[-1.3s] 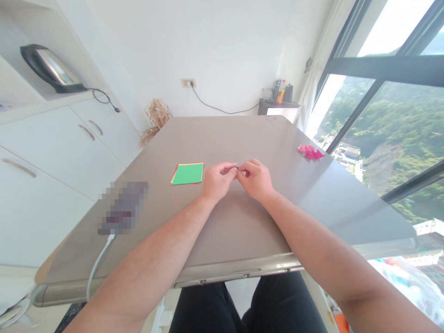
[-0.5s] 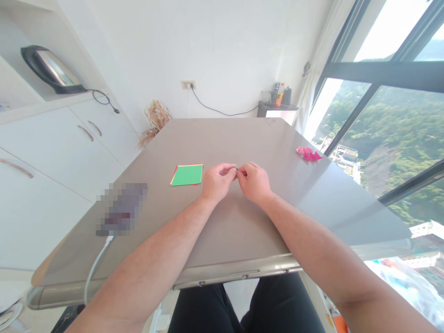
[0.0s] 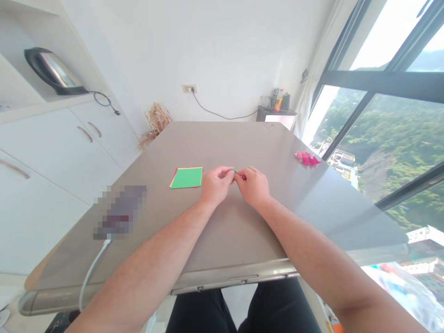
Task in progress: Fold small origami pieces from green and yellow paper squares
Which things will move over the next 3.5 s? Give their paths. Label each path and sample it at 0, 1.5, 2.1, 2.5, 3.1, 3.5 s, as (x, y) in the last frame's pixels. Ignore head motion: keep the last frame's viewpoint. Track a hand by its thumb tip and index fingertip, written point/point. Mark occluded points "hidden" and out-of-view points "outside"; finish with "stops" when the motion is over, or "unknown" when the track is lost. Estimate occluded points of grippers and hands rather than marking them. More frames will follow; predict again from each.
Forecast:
small green origami piece: (236, 172) (230, 167) (298, 153) (295, 152) (292, 155) (292, 154)
left hand: (232, 172)/(235, 169) (221, 162)/(224, 163) (240, 181)/(238, 179) stops
right hand: (237, 175)/(236, 179) (239, 176)/(234, 180) (302, 157)/(300, 156) (300, 156)/(298, 155) stops

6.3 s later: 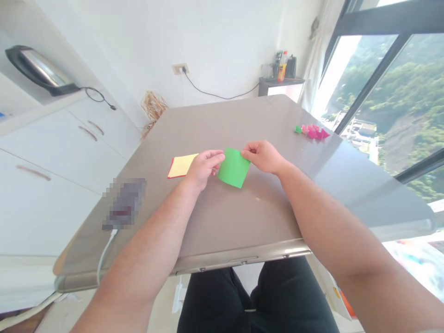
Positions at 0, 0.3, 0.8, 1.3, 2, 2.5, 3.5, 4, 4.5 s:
green paper square: (234, 167) (233, 165) (233, 157) (228, 152) (232, 145) (230, 149) (231, 150) (231, 150) (232, 155)
left hand: (226, 157)/(224, 154) (223, 161)/(220, 160) (223, 157)/(218, 160) (218, 156)/(213, 157) (213, 145)/(218, 150) (218, 150)/(214, 152) (218, 149)/(216, 153) stops
right hand: (242, 154)/(246, 160) (243, 152)/(246, 159) (243, 154)/(242, 134) (244, 159)/(236, 151) (241, 150)/(246, 152) (238, 153)/(243, 156) (238, 153)/(243, 156) (238, 153)/(244, 157) (247, 141)/(246, 139)

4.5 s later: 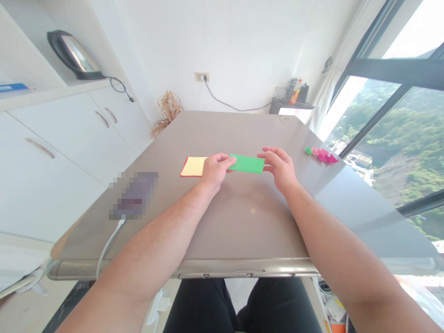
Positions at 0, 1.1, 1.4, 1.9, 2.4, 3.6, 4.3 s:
green paper square: (247, 164) (256, 188) (254, 180) (249, 178) (249, 181) (251, 176) (252, 172)
left hand: (237, 158)/(233, 163) (251, 176)/(245, 178) (248, 166)/(246, 170) (246, 164)/(244, 168) (249, 165)/(245, 170) (252, 162)/(247, 170) (254, 165)/(250, 175)
right hand: (266, 153)/(264, 151) (250, 175)/(253, 178) (253, 166)/(255, 170) (251, 164)/(253, 168) (250, 162)/(253, 169) (253, 159)/(257, 165) (257, 157)/(260, 164)

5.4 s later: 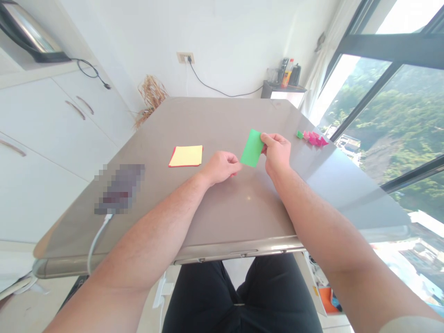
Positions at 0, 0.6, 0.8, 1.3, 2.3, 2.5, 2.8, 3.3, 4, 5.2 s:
green paper square: (253, 148) (237, 151) (241, 155) (239, 160) (238, 163) (238, 162) (248, 153) (234, 166) (229, 166) (229, 169)
left hand: (240, 168)/(237, 171) (231, 152)/(230, 156) (230, 158)/(229, 162) (232, 155)/(233, 159) (235, 156)/(234, 162) (236, 155)/(234, 161) (220, 152)/(220, 155) (233, 159)/(233, 159) (230, 157)/(230, 160) (233, 161)/(231, 163)
right hand: (263, 135)/(266, 141) (248, 142)/(249, 140) (237, 157)/(235, 148) (239, 153)/(240, 158) (239, 155)/(239, 157) (240, 155)/(241, 156) (254, 145)/(257, 147) (238, 159)/(237, 160) (240, 159)/(233, 157) (237, 164)/(235, 160)

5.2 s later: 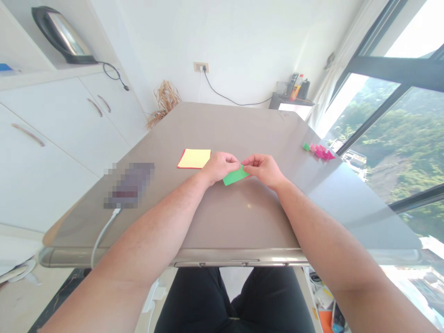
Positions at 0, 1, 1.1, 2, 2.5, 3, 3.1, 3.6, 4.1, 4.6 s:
right hand: (244, 170)/(243, 166) (243, 170)/(244, 165) (244, 170)/(245, 166) (244, 168)/(245, 170) (248, 167)/(248, 169) (247, 168)/(249, 171) (247, 168)/(249, 171) (247, 170)/(249, 173) (244, 167)/(249, 171) (246, 162)/(254, 167)

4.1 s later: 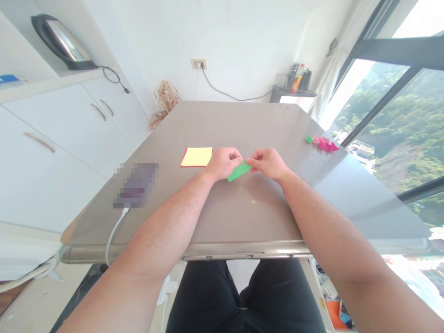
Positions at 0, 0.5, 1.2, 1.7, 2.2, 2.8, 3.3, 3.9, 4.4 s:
green paper square: (239, 170) (239, 168) (241, 172) (244, 162) (238, 149) (238, 151) (240, 152) stops
left hand: (242, 160)/(239, 164) (241, 158)/(238, 162) (242, 163)/(237, 167) (244, 162)/(240, 163) (241, 151)/(239, 151) (243, 154)/(243, 156) (247, 155)/(247, 157) (250, 153)/(250, 154) (253, 157)/(253, 158)
right hand: (246, 163)/(251, 166) (247, 158)/(255, 162) (249, 161)/(252, 163) (249, 154)/(248, 145) (246, 162)/(243, 159) (247, 163)/(246, 159) (247, 158)/(250, 162) (247, 152)/(253, 150) (248, 154)/(253, 141)

